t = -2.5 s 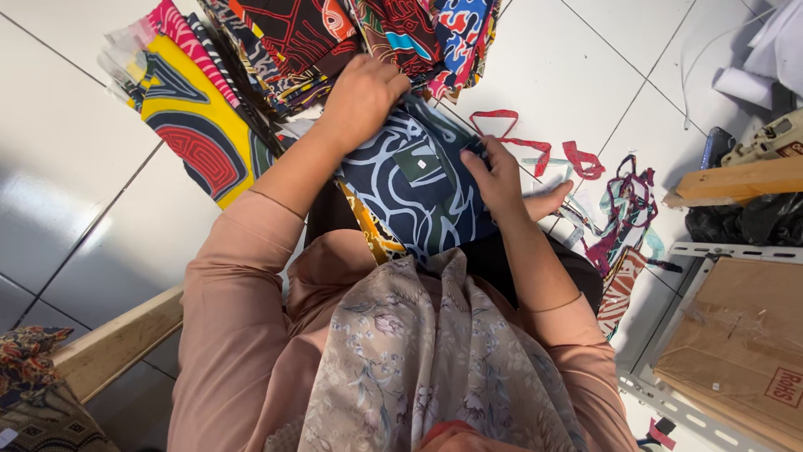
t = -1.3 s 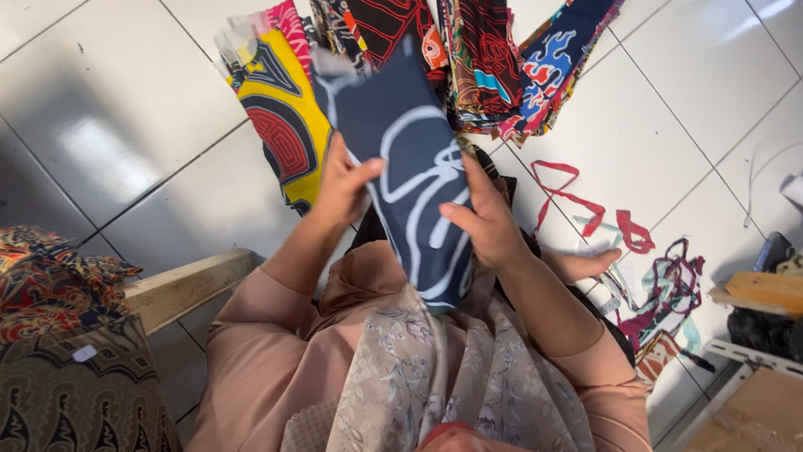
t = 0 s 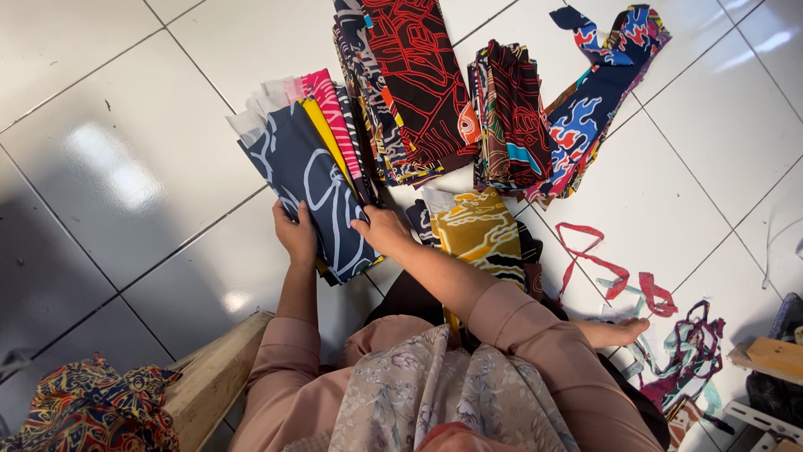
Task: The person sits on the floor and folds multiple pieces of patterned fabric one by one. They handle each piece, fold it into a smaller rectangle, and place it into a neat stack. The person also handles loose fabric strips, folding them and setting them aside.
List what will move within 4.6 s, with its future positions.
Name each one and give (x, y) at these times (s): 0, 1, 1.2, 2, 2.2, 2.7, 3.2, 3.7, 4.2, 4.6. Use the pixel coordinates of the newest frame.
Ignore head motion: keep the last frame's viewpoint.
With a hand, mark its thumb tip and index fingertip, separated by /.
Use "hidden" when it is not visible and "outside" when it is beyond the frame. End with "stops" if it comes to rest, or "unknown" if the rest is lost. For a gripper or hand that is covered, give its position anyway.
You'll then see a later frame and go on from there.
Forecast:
navy fabric with pale blue swirls: (311, 188) (285, 143) stops
mustard yellow patterned fabric: (477, 235) (470, 261) (467, 256) (476, 254) (468, 233) (347, 174) stops
navy fabric with orange circles and white spots: (419, 221) (419, 221) (419, 221) (448, 241) (455, 246) (474, 259) (460, 247) (447, 232) (440, 225) (440, 229)
left hand: (303, 203)/(286, 196) (425, 250)/(414, 258) (421, 235)/(412, 241) (459, 251)/(454, 222) (450, 252)/(449, 223) (318, 179)/(286, 142) (389, 211)/(394, 230) (416, 229)/(405, 215) (403, 211)/(408, 185) (397, 205)/(402, 192)
right hand: (355, 223)/(366, 211) (498, 258)/(513, 254) (502, 266)/(516, 261) (511, 286)/(531, 265) (512, 302)/(524, 289) (519, 288)/(526, 273) (481, 295)/(504, 270) (475, 301)/(500, 267) (504, 287)/(518, 281) (514, 290)/(527, 289)

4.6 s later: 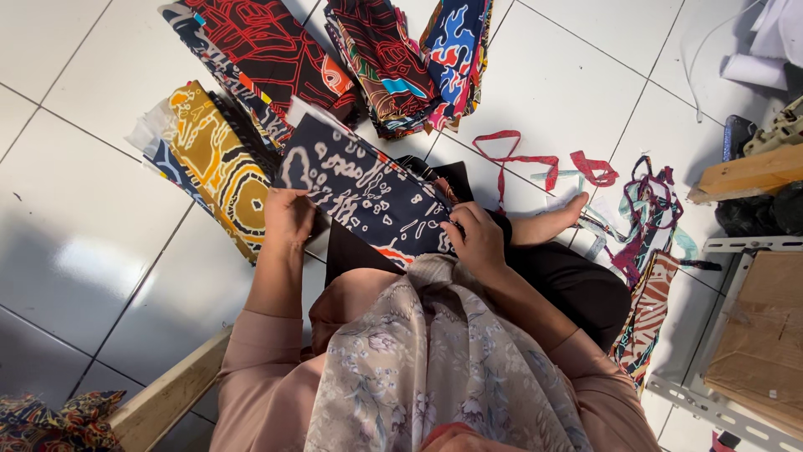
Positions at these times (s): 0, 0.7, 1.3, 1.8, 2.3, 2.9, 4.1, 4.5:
navy fabric with orange circles and white spots: (361, 191) (335, 204) (344, 205) (385, 189) (384, 187) (318, 207) (196, 174) (196, 174)
black fabric with tan line pattern: (427, 176) (427, 176) (427, 176) (427, 176) (427, 176) (427, 176) (387, 184) (416, 161)
left hand: (308, 183)/(309, 169) (277, 179)/(292, 163) (312, 195)/(330, 173) (350, 203)/(320, 171) (351, 211)/(324, 172) (331, 203)/(305, 173) (348, 203)/(353, 178) (321, 143)/(316, 136)
right hand: (444, 223)/(456, 218) (412, 260)/(412, 251) (406, 249)/(406, 236) (476, 197)/(453, 158) (498, 185)/(478, 143) (379, 302)/(360, 285) (451, 201)/(438, 188) (500, 169)/(481, 152)

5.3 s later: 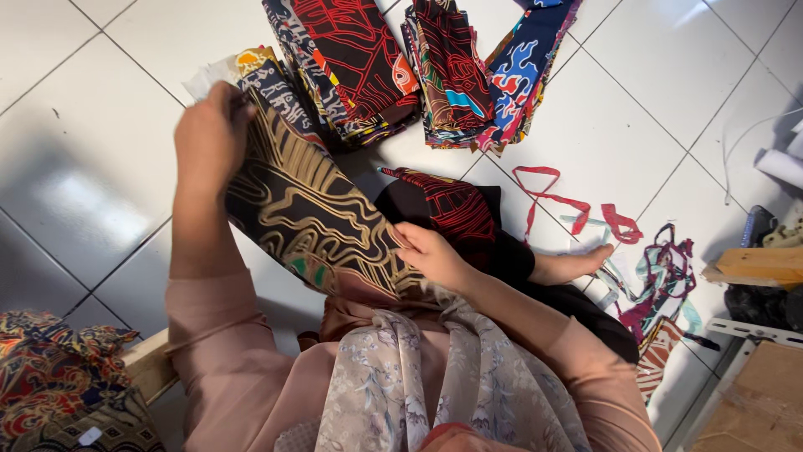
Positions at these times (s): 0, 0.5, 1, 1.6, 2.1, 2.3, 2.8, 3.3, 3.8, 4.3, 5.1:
black fabric with tan line pattern: (314, 213) (292, 157) (260, 146) (260, 146) hidden hidden hidden hidden hidden hidden hidden
black fabric with red line pattern: (452, 207) (452, 207) (448, 200) (351, 146) (250, 141) (254, 132) (250, 120) (386, 170) hidden hidden hidden
stack of rust, black and red patterned strips: (655, 354) (655, 354) (655, 354) (655, 354) (655, 354) (655, 354) (655, 354) (655, 354) (677, 386) (688, 403) (671, 372)
short looped red fabric ribbon: (621, 225) (621, 225) (621, 225) (621, 225) (621, 225) (621, 225) (621, 225) (621, 225) (621, 225) (607, 200) (625, 222)
left hand: (253, 106)/(237, 98) (269, 111)/(237, 98) (335, 160)/(331, 148) (334, 182)/(311, 133) (245, 162)/(208, 142) (246, 161)/(223, 159) (246, 151)/(210, 143) (358, 169)/(340, 126) (624, 300)/(642, 265) (647, 303)/(661, 270) (640, 299)/(659, 269)
right hand: (399, 254)/(394, 242) (372, 252)/(360, 226) (434, 247)/(452, 205) (411, 150)/(397, 110) (319, 194)/(321, 176) (314, 182)/(323, 168) (310, 171)/(299, 145) (508, 218)/(526, 203) (614, 338)/(659, 345) (598, 218)/(600, 210) (642, 322)/(667, 323)

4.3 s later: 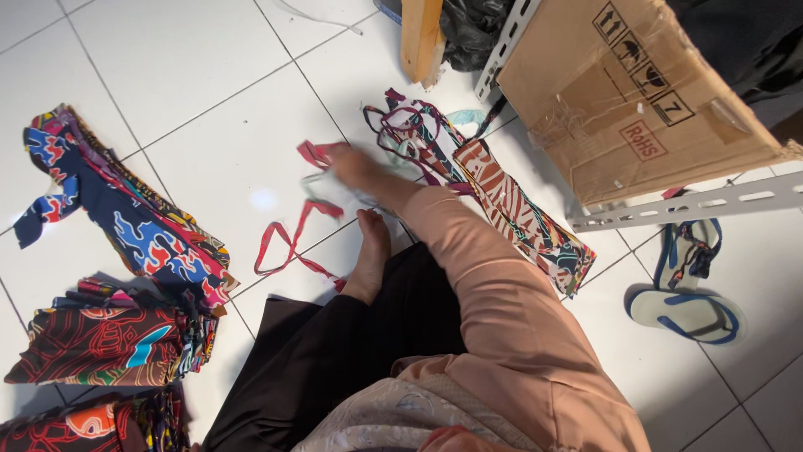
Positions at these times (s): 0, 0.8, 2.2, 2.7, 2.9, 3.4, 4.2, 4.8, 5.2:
stack of rust, black and red patterned strips: (521, 216) (493, 205) (447, 370) (444, 398) (444, 413) (451, 414) outside outside (434, 367)
short looped red fabric ribbon: (319, 154) (355, 124) stops
left hand: (413, 209)/(385, 176) (402, 225)/(378, 191) (405, 363)/(396, 336) (421, 385)/(414, 376) (449, 431)/(436, 402) (425, 359)/(410, 330) (388, 379)/(386, 350) outside outside
right hand: (338, 166)/(331, 159) (457, 161)/(467, 132) (498, 277)/(504, 249) (443, 360)/(419, 338) (461, 352)/(449, 353) (548, 373)/(534, 360) (403, 352)/(408, 342) (308, 362)/(289, 346) (442, 363)/(409, 343)

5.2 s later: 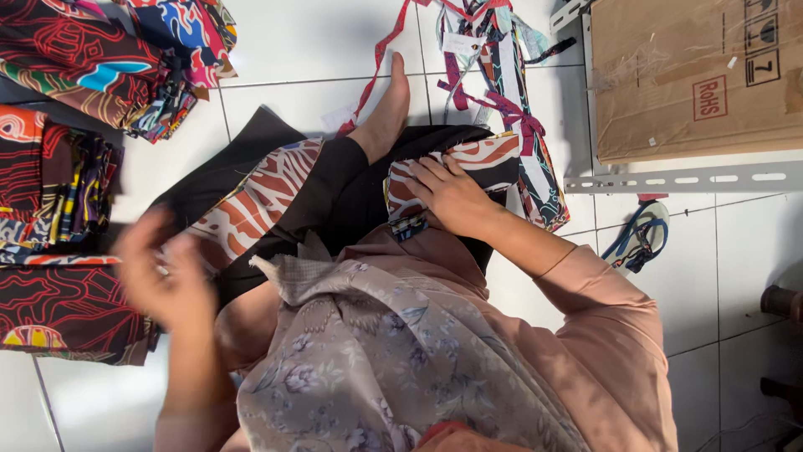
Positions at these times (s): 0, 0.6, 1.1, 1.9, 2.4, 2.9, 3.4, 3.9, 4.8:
stack of rust, black and red patterned strips: (452, 176) (450, 181) (451, 183) (476, 168) (525, 156) (465, 182) (412, 205) stops
bundle of patterned strips with white band: (524, 126) (524, 126) (524, 126) (524, 126) (524, 126) (524, 126) (518, 73) (508, 86) (529, 35)
magenta fabric tie: (518, 118) (518, 118) (518, 118) (518, 118) (518, 118) (518, 118) (497, 109) (487, 104) (515, 128)
left hand: (186, 240)/(161, 223) (382, 185)/(380, 186) (412, 214)/(399, 184) (401, 192)/(390, 174) (382, 195)/(373, 184) (338, 161)/(335, 142) (274, 150)/(270, 133) (353, 148)/(350, 131) (447, 145)/(456, 100)
right hand: (431, 215)/(411, 181) (427, 193)/(425, 161) (451, 200)/(456, 198) (527, 139)/(514, 131) (671, 130)/(654, 112) unknown

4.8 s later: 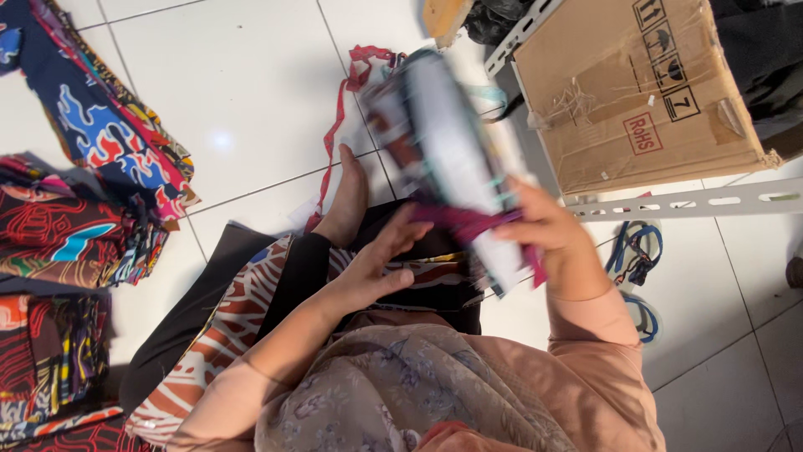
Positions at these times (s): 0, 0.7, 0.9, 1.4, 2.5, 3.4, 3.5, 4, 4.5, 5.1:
bundle of patterned strips with white band: (452, 169) (260, 299) (276, 286) (302, 256) (237, 288) (259, 278) (265, 276) (275, 273) (291, 280) (293, 292)
magenta fabric tie: (470, 223) (351, 294) (331, 301) (317, 259) (256, 311) (268, 295) (244, 318) (266, 277) (323, 248) (352, 243)
long red fabric ribbon: (333, 136) (328, 143) (355, 105) (389, 131) stops
tangle of purple, teal and white fabric scraps: (421, 95) (421, 95) (402, 71) (403, 104) stops
left hand: (403, 269)/(407, 217) (284, 335)/(298, 307) (284, 324)/(292, 299) (265, 295)/(263, 266) (251, 324)/(237, 267) (270, 294)/(251, 270) (281, 292)/(261, 271) (282, 294)/(231, 261) (293, 290)/(234, 264) (291, 301)/(223, 275)
right hand: (494, 243)/(478, 182) (337, 131)/(336, 131) (387, 105)/(390, 95) (470, 186)/(473, 158) (268, 308)/(269, 293) (265, 279)/(264, 264) (251, 308)/(249, 286) (272, 275)/(279, 276) (333, 173)/(325, 162) (407, 135)/(420, 87)

